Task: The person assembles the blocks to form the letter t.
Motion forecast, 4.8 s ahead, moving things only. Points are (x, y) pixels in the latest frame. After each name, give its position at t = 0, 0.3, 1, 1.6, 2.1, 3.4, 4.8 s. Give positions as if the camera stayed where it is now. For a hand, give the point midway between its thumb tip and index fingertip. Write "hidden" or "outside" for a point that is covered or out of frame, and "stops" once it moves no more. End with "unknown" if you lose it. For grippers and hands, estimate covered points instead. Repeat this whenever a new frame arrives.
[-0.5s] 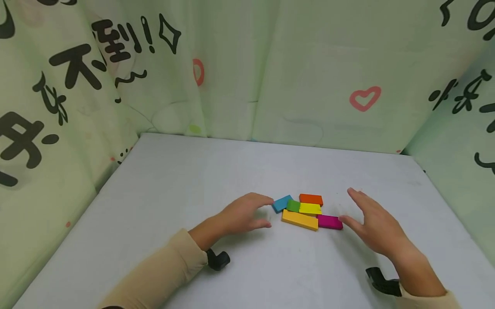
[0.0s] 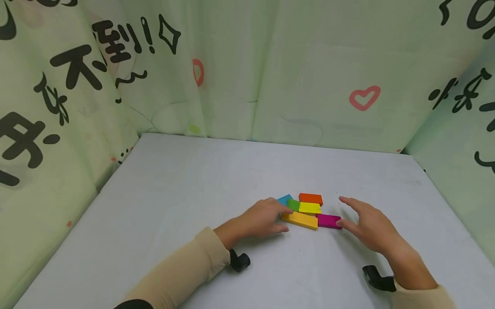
long amber block: (301, 220) (301, 220) (302, 223) (303, 231) (306, 232) (322, 248) (326, 250)
left hand: (295, 221) (296, 221) (296, 229) (301, 239) (309, 233) (327, 252) (331, 255)
right hand: (342, 210) (337, 214) (335, 218) unknown

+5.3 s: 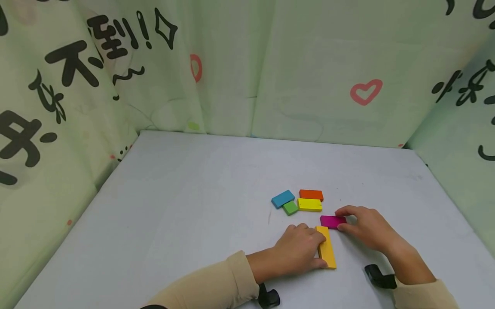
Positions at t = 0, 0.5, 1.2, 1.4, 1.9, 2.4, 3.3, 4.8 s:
left hand: (331, 251) (331, 251) (331, 251) (331, 250) (322, 242) (309, 233) (288, 200) (289, 195)
right hand: (340, 220) (340, 220) (338, 220) (337, 222) (333, 225) stops

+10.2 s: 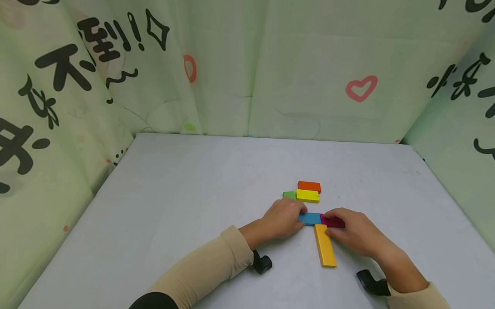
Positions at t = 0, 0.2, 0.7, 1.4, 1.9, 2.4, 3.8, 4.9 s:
left hand: (311, 216) (311, 216) (310, 217) (311, 217) (311, 217) (312, 216) (311, 192) (313, 193)

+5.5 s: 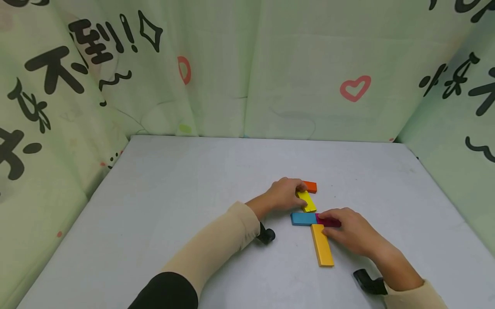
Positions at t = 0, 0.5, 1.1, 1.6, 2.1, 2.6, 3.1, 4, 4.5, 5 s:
left hand: (311, 196) (312, 197) (316, 199) (318, 200) (318, 200) (318, 200) (318, 200) (314, 188) (306, 182) (304, 183)

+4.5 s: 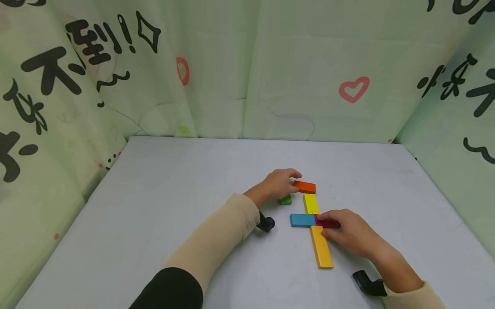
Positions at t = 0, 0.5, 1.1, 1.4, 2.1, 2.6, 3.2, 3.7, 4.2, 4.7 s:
red-orange block: (305, 187) (305, 187) (299, 184) (296, 185) (289, 186) stops
left hand: (305, 183) (303, 184) (297, 183) (294, 184) (287, 186) (284, 186) (288, 197) (293, 203) (289, 204) (290, 207)

